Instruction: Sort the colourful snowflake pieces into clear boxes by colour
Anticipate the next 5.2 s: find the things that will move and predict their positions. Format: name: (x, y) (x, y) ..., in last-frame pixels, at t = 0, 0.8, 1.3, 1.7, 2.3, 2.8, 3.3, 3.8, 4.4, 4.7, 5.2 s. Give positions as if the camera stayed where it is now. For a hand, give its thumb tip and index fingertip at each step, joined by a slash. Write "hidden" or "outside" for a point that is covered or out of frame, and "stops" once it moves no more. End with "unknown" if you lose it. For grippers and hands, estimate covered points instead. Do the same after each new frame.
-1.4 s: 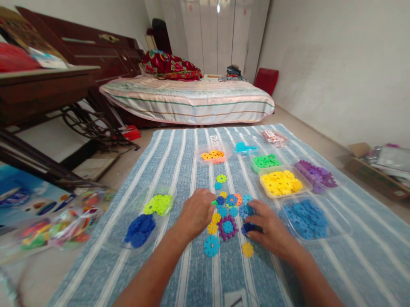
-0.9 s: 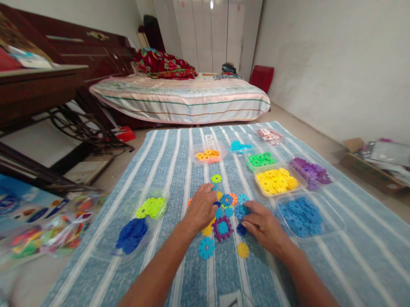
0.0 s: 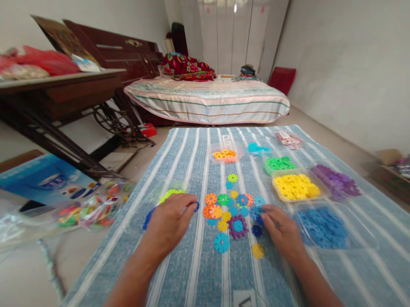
small dark blue snowflake piece: (258, 220) (238, 228) (165, 208) hidden hidden hidden hidden hidden hidden hidden hidden
large purple snowflake piece: (238, 227) (238, 227) (238, 227) (237, 223) (262, 206) (347, 167) hidden hidden hidden hidden hidden
large orange snowflake piece: (211, 200) (211, 200) (211, 200) (211, 200) (211, 200) (211, 200) (211, 200) (222, 202) (254, 138) (260, 147) (260, 147)
small yellow snowflake piece: hidden hidden hidden hidden (216, 207) (219, 205) (213, 201) (214, 202) (208, 199) (210, 200) (210, 203)
left hand: (195, 206)/(199, 206) (237, 234)/(239, 233) (166, 210)/(169, 210) (198, 213)/(200, 209) (218, 212)/(218, 200) (220, 210)/(221, 198) (217, 204)/(214, 198) (217, 206)/(216, 199) (210, 202)/(210, 194) stops
right hand: (264, 217)/(261, 221) (246, 225)/(240, 229) (244, 221)/(241, 220) (245, 220)/(241, 219) (259, 209)/(254, 208) (352, 168)/(350, 168) (238, 199)/(234, 198) (227, 204)/(222, 207) (260, 140)/(259, 147) (248, 165)/(247, 172) (218, 223)/(217, 215)

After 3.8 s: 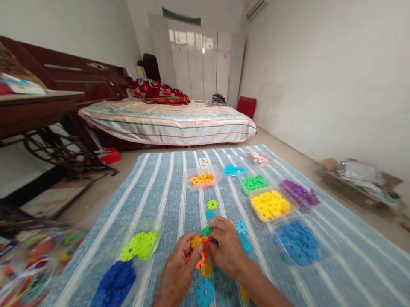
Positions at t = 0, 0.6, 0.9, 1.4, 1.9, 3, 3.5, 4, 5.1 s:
large orange snowflake piece: (206, 240) (231, 164) (238, 172) (238, 172) (238, 172) hidden hidden hidden hidden
large orange snowflake piece: (191, 259) (191, 259) (191, 259) (191, 259) (191, 259) (191, 259) (191, 259) (191, 259) (201, 265)
small yellow snowflake piece: (196, 242) (189, 239) (191, 240) (192, 244) (194, 248) (194, 249) (195, 250) (195, 251) (195, 246)
left hand: (200, 246)/(198, 237) (192, 243)/(192, 232) (191, 242)/(191, 232) (192, 244)/(191, 231) (192, 245)/(190, 233) (192, 246)/(191, 237) unknown
right hand: (211, 241)/(206, 246) (237, 165)/(237, 171) (229, 192)/(229, 199) (202, 270)/(201, 258) (205, 256)/(201, 259) (223, 163)/(226, 170) unknown

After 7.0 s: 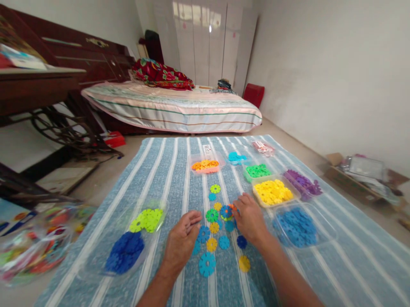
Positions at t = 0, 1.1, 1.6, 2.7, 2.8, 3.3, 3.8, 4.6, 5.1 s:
large orange snowflake piece: (232, 209) (232, 209) (232, 209) (232, 209) (232, 209) (229, 212) (234, 212) (246, 209) (235, 205)
large blue snowflake piece: (225, 211) (224, 216) (288, 218) hidden hidden hidden hidden hidden hidden
large blue snowflake piece: (204, 234) (204, 234) (204, 234) (272, 222) (294, 213) hidden hidden hidden hidden
right hand: (235, 208)/(231, 208) (227, 214)/(226, 217) (279, 215)/(278, 213) (274, 215)/(273, 218) (291, 212)/(290, 215) (228, 214)/(231, 208) (232, 215)/(234, 211) (246, 213)/(244, 209) (234, 209)/(233, 207)

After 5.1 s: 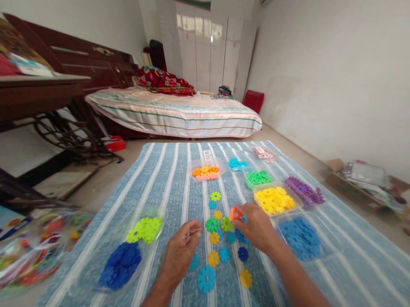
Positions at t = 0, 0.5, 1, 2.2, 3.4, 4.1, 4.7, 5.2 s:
large orange snowflake piece: (236, 214) (217, 171) hidden hidden hidden hidden hidden hidden
large lime green snowflake piece: (227, 224) (227, 224) (227, 224) (227, 224) (162, 222) (143, 226) hidden hidden
large lime green snowflake piece: (215, 196) (215, 196) (215, 196) (215, 196) (215, 196) (215, 196) (214, 242) (142, 224)
left hand: (200, 232)/(200, 225) (200, 233)/(201, 225) (202, 233)/(201, 225) (202, 233)/(202, 226) (157, 223)/(163, 217) (148, 222)/(150, 219) (211, 246)/(215, 238) (136, 227)/(139, 221)
right hand: (236, 218)/(235, 215) (218, 175)/(220, 168) (242, 216)/(238, 212) (231, 229)/(229, 218) (227, 231)/(222, 233) (217, 197)/(217, 197) (221, 232)/(219, 240) (253, 241)/(247, 239)

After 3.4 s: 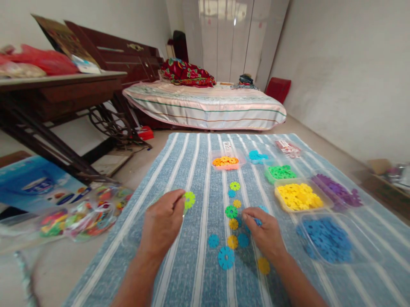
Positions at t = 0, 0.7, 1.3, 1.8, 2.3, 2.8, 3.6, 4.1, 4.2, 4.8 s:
small dark blue snowflake piece: (261, 241) (261, 241) (261, 241) (261, 241) (263, 239) (249, 255) (169, 204) stops
large lime green snowflake piece: (188, 200) (172, 201) hidden hidden hidden hidden hidden hidden hidden hidden
large lime green snowflake piece: (235, 186) (234, 184) (234, 223) (171, 199) (161, 209) stops
light blue snowflake piece: (268, 228) (268, 228) (268, 228) (268, 228) (268, 228) (268, 228) (268, 226) (268, 225) (268, 224) (254, 167)
left hand: (184, 200)/(188, 196) (176, 198)/(177, 197) (230, 227)/(234, 221) (166, 201)/(168, 197) (190, 207)/(190, 204) (246, 258)/(249, 267) (166, 194)/(163, 192) (224, 211)/(226, 214) (221, 210)/(224, 212) (217, 209)/(220, 210)
right hand: (246, 216)/(241, 218) (235, 185)/(235, 185) (240, 216)/(238, 223) (271, 229)/(265, 227) (265, 241)/(261, 239) (251, 253)/(252, 260) (269, 232)/(265, 222) (272, 230)/(266, 224) (272, 228)/(266, 225) (258, 174)/(259, 179)

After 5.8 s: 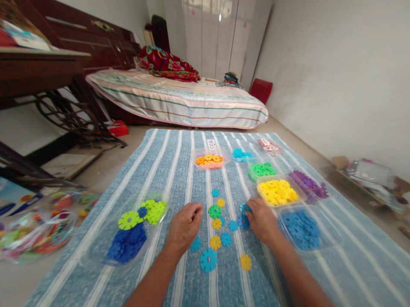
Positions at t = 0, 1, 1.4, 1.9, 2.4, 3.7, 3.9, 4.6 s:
large light blue snowflake piece: (245, 209) (248, 155) hidden hidden hidden hidden hidden hidden
large blue snowflake piece: (243, 222) (243, 222) (246, 222) (245, 232) (292, 222) hidden hidden hidden
right hand: (248, 211)/(244, 208) (246, 157)/(245, 154) (246, 225)/(241, 219) (249, 228)/(248, 231) (289, 222)/(285, 219) (233, 240)/(232, 244) (233, 230)/(232, 236) (230, 196)/(230, 195)

